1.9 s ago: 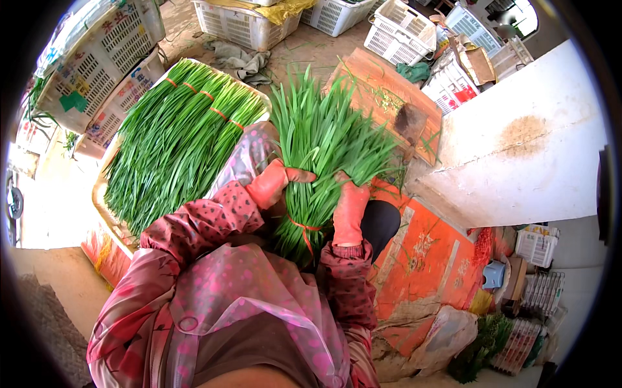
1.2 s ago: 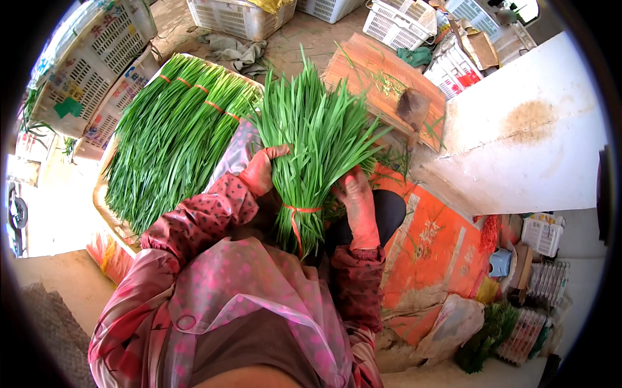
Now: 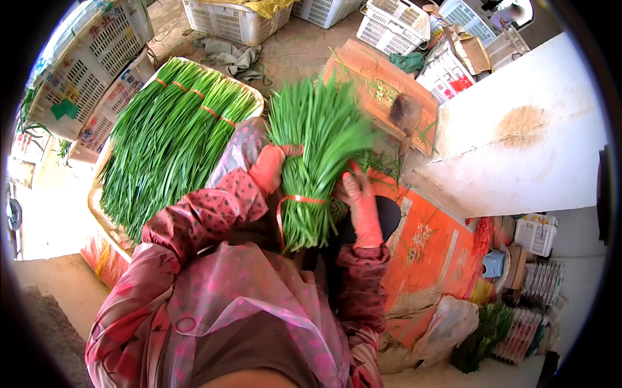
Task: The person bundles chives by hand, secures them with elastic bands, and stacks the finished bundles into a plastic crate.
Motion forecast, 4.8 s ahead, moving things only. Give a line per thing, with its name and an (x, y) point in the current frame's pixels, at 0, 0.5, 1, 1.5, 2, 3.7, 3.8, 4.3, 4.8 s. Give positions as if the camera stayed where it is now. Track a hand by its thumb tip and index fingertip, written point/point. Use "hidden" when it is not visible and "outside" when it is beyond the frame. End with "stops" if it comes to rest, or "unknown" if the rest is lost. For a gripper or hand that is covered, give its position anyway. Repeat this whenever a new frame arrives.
chive bundle tied with red band: (311, 163) (364, 139) (334, 175) (293, 175) (296, 180) (304, 190) stops
left hand: (304, 150)/(312, 147) (333, 123)/(357, 137) (333, 148)/(348, 129) (304, 151)/(307, 128) (300, 163)/(304, 139) (305, 162)/(315, 156) (308, 160)/(317, 154) stops
right hand: (353, 177)/(351, 168) (362, 163)/(368, 145) (382, 167)/(353, 151) (305, 150)/(339, 121) (382, 140)/(373, 136) (415, 152)/(416, 144) (433, 152)/(437, 141) (410, 144)/(416, 139) (323, 175)/(328, 151)

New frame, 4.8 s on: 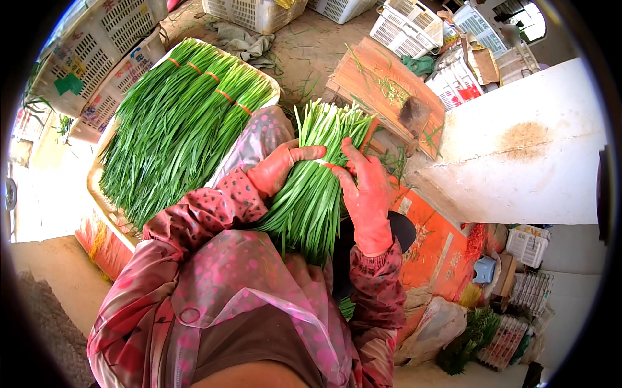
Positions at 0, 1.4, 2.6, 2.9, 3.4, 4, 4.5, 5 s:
chive bundle tied with red band: (313, 182) (329, 190) (315, 174) (319, 179) (316, 175) (319, 177) (339, 151) (364, 145)
left hand: (323, 147)/(334, 151) (341, 163)/(354, 168) (320, 142)/(331, 142) (327, 148)/(337, 145) (324, 142)/(332, 144) (326, 148)/(337, 147) (342, 168)/(337, 114) (379, 116)/(379, 99)
right hand: (337, 168)/(345, 145) (416, 151)/(405, 134) (399, 135)/(405, 125) (377, 136)/(379, 130) (410, 159)/(417, 145) (424, 144)/(433, 133) (453, 151)/(448, 119) (377, 173)/(385, 144)

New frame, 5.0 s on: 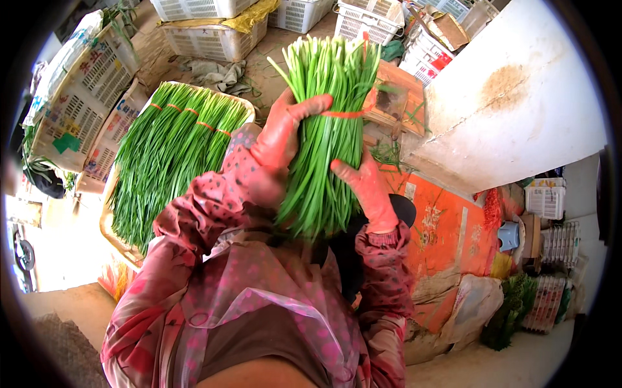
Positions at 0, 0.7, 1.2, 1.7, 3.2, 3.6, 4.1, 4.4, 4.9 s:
chive bundle tied with red band: (328, 134) (312, 149) (265, 160) (267, 149) (269, 124) (287, 116) (289, 122) (271, 108) (290, 112)
left hand: (328, 102)/(331, 88) (286, 110)/(324, 112) (239, 202)/(234, 170) (230, 154)/(237, 118) (257, 144)/(257, 138) (277, 120)/(292, 123) (283, 124)/(298, 127) (282, 111)/(286, 107) (297, 121)/(300, 115)
right hand: (345, 156)/(354, 130) (337, 163)/(340, 141) (292, 166)/(275, 131) (250, 144)/(248, 116) (299, 147)/(296, 146) (301, 122)/(302, 116) (325, 171)/(329, 168) (344, 220)/(347, 213) (301, 183)/(306, 175)

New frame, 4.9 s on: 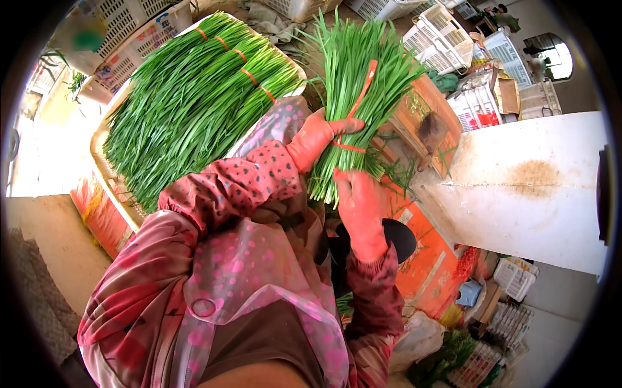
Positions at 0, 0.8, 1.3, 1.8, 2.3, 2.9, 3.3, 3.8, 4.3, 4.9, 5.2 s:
chive bundle tied with red band: (354, 109) (338, 96) (339, 95) (348, 107) (362, 127) (350, 131) (340, 130) (345, 122) (358, 129) (373, 116) (367, 143)
left hand: (359, 122)/(360, 115) (348, 102)/(346, 98) (345, 101)/(348, 98) (344, 112)/(352, 111) (355, 132)/(356, 128) (351, 138)/(353, 138) (341, 119)/(352, 136) (331, 88)/(357, 99) (337, 89)/(358, 102) (373, 151)/(366, 127) (343, 147)/(340, 133)
right hand: (333, 185)/(341, 178) (333, 224)/(340, 225) (335, 223)/(337, 220) (328, 193)/(336, 191) (360, 157)/(362, 164) (352, 187)/(358, 178) (374, 187)/(379, 186) (381, 173)/(383, 160) (372, 177)/(378, 166) (358, 170)/(385, 147) (354, 191)/(363, 168)

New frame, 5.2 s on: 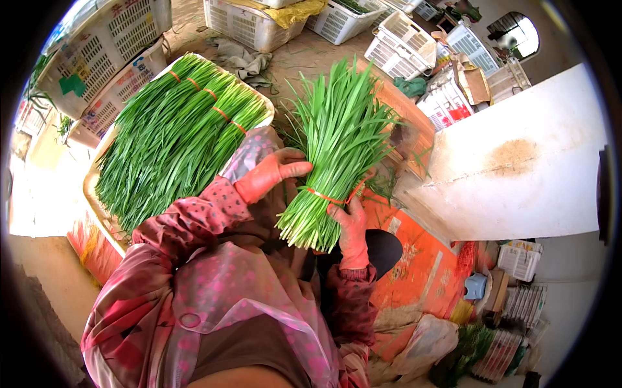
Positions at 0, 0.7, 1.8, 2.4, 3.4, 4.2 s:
chive bundle tied with red band: (334, 160) (323, 184) (331, 178) (323, 184) (319, 174) (315, 178)
left hand: (311, 167)/(309, 154) (315, 192)/(322, 183) (326, 194)/(319, 169) (321, 191)/(326, 180) (304, 157)/(318, 152) (305, 184)/(315, 173)
right hand: (329, 206)/(335, 184) (346, 201)/(355, 191) (339, 190)/(350, 181) (360, 182)/(367, 172) (337, 190)/(332, 179) (336, 192)/(343, 181)

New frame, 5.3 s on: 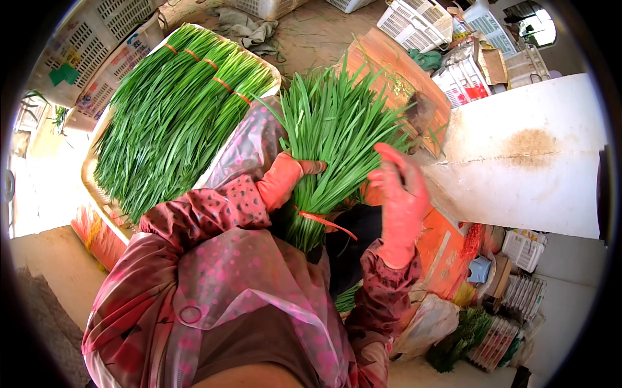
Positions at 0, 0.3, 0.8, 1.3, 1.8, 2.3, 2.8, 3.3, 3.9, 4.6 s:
chive bundle tied with red band: (328, 160) (333, 160) (343, 170) (363, 105) (313, 126) (281, 161) (257, 166) (255, 182) (269, 187) (277, 183)
left hand: (324, 166)/(329, 153) (333, 172)/(336, 159) (343, 178)/(346, 162) (379, 100)/(364, 84) (269, 173)/(286, 95) (239, 205)/(225, 133) (158, 149)/(158, 123) (231, 202)/(225, 150) (225, 215)/(217, 161) (196, 211)/(177, 118)
right hand: (383, 161)/(389, 145) (358, 155)/(358, 153) (399, 126)/(405, 115) (371, 115)/(380, 97) (336, 119)/(315, 103) (283, 193)/(281, 135) (267, 189)/(260, 136) (257, 170)/(270, 141) (307, 165)/(307, 162) (225, 215)/(223, 164)

